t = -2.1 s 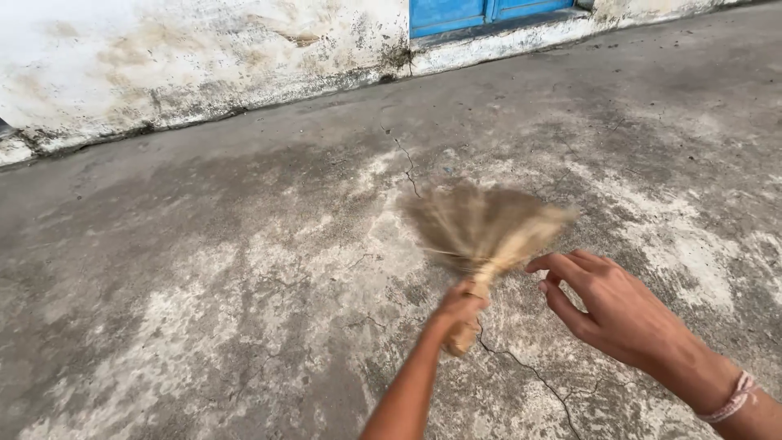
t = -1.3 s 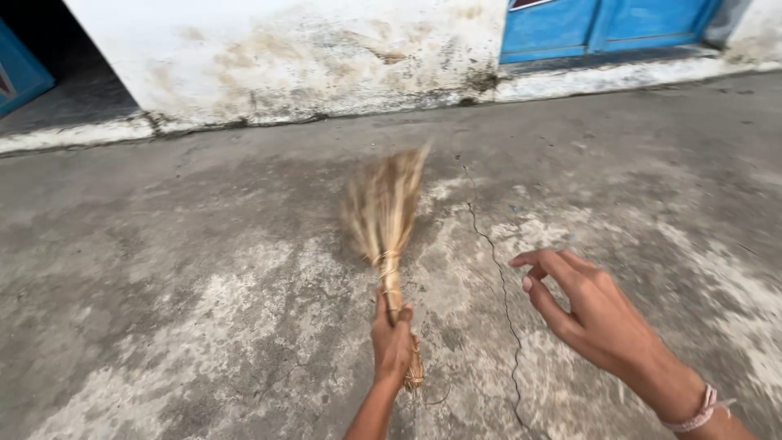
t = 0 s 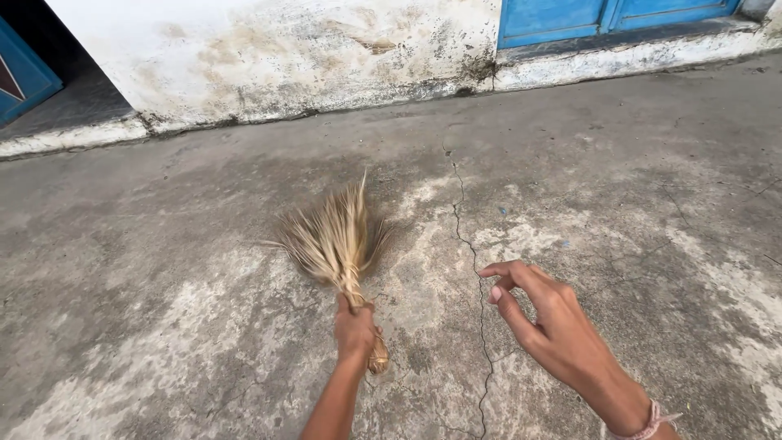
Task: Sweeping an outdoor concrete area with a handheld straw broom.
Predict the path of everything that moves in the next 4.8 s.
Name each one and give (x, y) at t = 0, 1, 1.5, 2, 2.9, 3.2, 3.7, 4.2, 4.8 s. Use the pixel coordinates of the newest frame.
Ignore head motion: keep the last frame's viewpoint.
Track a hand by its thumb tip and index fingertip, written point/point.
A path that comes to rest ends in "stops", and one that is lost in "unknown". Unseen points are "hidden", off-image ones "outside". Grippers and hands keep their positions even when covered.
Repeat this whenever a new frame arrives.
straw hand broom: (346, 266) (469, 241) (435, 269) (518, 263) (464, 253) (670, 304) (442, 205) (528, 246) (543, 188)
left hand: (369, 306)/(351, 289) (456, 284)/(454, 272) (446, 315)/(429, 290) (478, 309)/(481, 287) (469, 294)/(456, 272) (630, 358)/(632, 321) (443, 244)/(435, 228) (534, 289)/(527, 277) (536, 234)/(530, 210)
right hand: (493, 292)/(485, 277) (550, 267)/(538, 252) (544, 256)/(531, 242) (564, 261)/(551, 245) (588, 288)/(577, 273) (612, 293)/(604, 278) (564, 262)/(562, 245) (554, 256)/(551, 240) (537, 178)/(534, 164)

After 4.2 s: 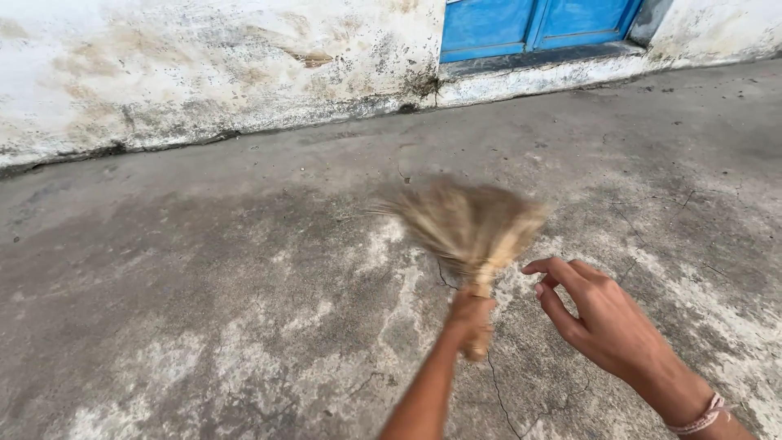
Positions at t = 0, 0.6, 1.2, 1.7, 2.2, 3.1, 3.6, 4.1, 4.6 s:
straw hand broom: (480, 259) (496, 207) (448, 224) (469, 184) (332, 173) (398, 165) (362, 196) (474, 177) (330, 205)
left hand: (495, 304)/(484, 290) (500, 257)/(485, 229) (463, 265)/(449, 248) (454, 236)/(438, 220) (356, 207)/(333, 202) (401, 211)/(377, 196) (384, 225)/(362, 213) (464, 219)/(453, 199) (350, 228)/(330, 221)
right hand: (537, 291)/(526, 271) (517, 217)/(508, 199) (439, 167)/(432, 155) (449, 145)/(436, 137) (462, 128)/(447, 123) (499, 130)/(490, 128) (508, 148)/(498, 145) (519, 138)/(508, 133) (493, 140)/(479, 133)

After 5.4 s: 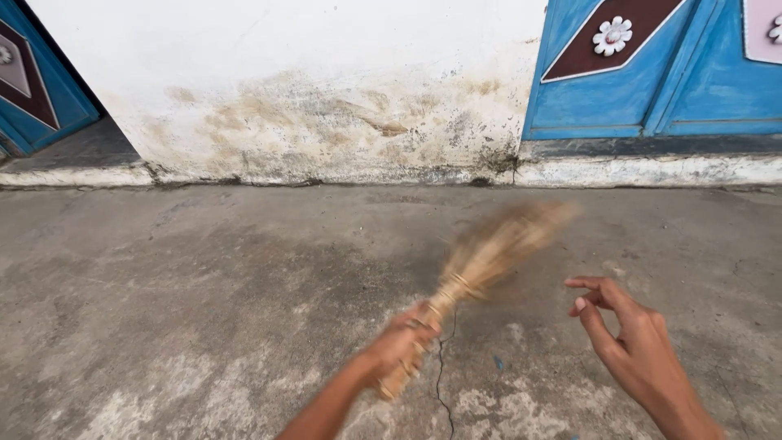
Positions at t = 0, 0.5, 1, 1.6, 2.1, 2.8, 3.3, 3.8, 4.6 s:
straw hand broom: (464, 279) (415, 280) (617, 334) (458, 228) (483, 249) (459, 201) (439, 213) (527, 217) (496, 215)
left hand: (437, 330)/(427, 300) (417, 313)/(416, 298) (595, 383)/(597, 367) (463, 259)/(454, 242) (484, 286)/(485, 278) (451, 232)/(452, 232) (441, 243)/(436, 235) (510, 251)/(510, 242) (499, 247)/(495, 237)
right hand: (577, 300)/(573, 292) (612, 311)/(605, 296) (611, 335)/(607, 320) (598, 295)/(595, 287) (536, 264)/(535, 250) (558, 227)/(556, 220) (536, 197)/(531, 186) (556, 200)/(550, 188) (541, 219)/(543, 227)

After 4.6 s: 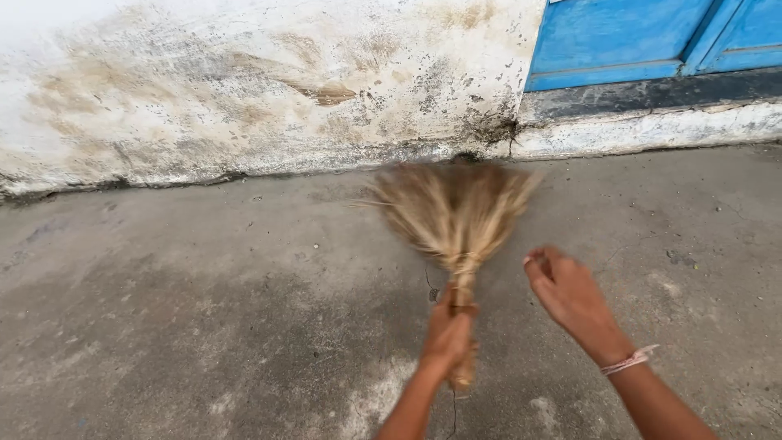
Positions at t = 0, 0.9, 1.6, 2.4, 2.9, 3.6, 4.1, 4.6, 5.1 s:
straw hand broom: (463, 254) (491, 283) (524, 256) (521, 245) (661, 250) (720, 295) (598, 210) (643, 216) (644, 145)
left hand: (473, 305)/(466, 283) (495, 305)/(485, 293) (442, 296)/(436, 288) (429, 234)/(425, 231) (445, 225)/(444, 220) (468, 212)/(473, 212) (487, 191)/(488, 191) (491, 184)/(492, 190) (500, 164)/(499, 166)
right hand: (528, 264)/(530, 268) (506, 315)/(499, 323) (534, 297)/(530, 300) (527, 287)/(526, 278) (640, 283)/(636, 293) (716, 336)/(713, 352) (604, 258)/(621, 248) (659, 252)/(672, 245) (624, 190)/(646, 185)

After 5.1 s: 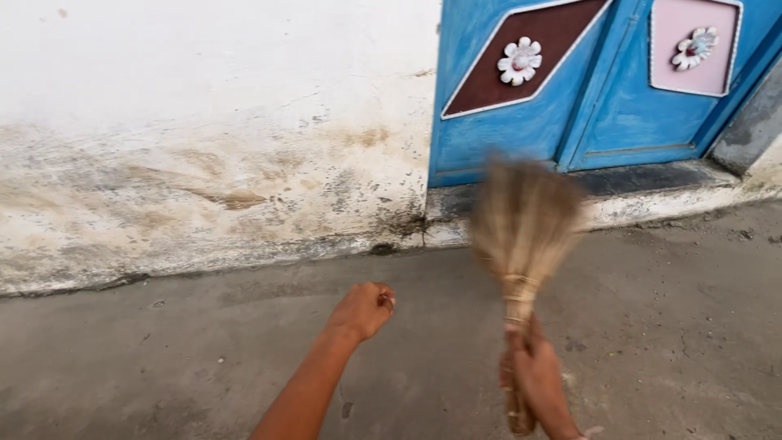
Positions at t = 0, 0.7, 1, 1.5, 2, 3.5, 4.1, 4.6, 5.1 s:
straw hand broom: (520, 274) (586, 241) (524, 237) (600, 280) (593, 310) (498, 344) (703, 321) (633, 329) (677, 419)
left hand: (391, 303)/(392, 300) (424, 290)/(423, 290) (430, 298)/(431, 296) (440, 301)/(442, 300) (442, 302)/(443, 302) (442, 308)/(445, 308) (504, 324)/(504, 322) (550, 339)/(548, 336) (549, 362)/(548, 361)
right hand: (510, 324)/(530, 310) (580, 283)/(583, 275) (538, 264)/(531, 265) (589, 302)/(586, 309) (602, 343)/(596, 345) (518, 384)/(516, 370) (690, 358)/(688, 360) (644, 369)/(639, 348) outside

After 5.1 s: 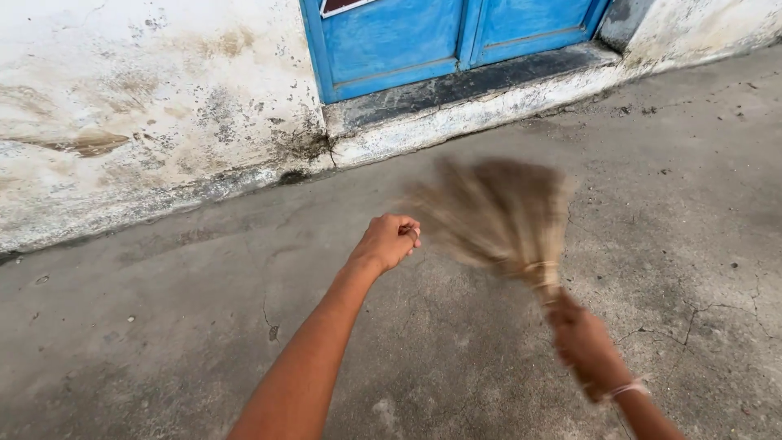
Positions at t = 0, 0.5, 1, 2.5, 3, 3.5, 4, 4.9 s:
straw hand broom: (533, 262) (594, 214) (509, 239) (631, 183) (539, 234) (677, 232) (494, 295) (554, 280)
left hand: (417, 231)/(419, 232) (424, 239)/(426, 238) (414, 238)/(415, 234) (451, 234)/(453, 228) (449, 236)/(451, 228) (450, 241)/(453, 235) (454, 255)/(456, 247) (464, 274)/(466, 265)
right hand: (553, 313)/(551, 311) (589, 264)/(589, 265) (528, 285)/(530, 263) (620, 222)/(625, 215) (553, 278)/(560, 262) (657, 275)/(664, 267) (521, 352)/(523, 323) (574, 355)/(581, 322)

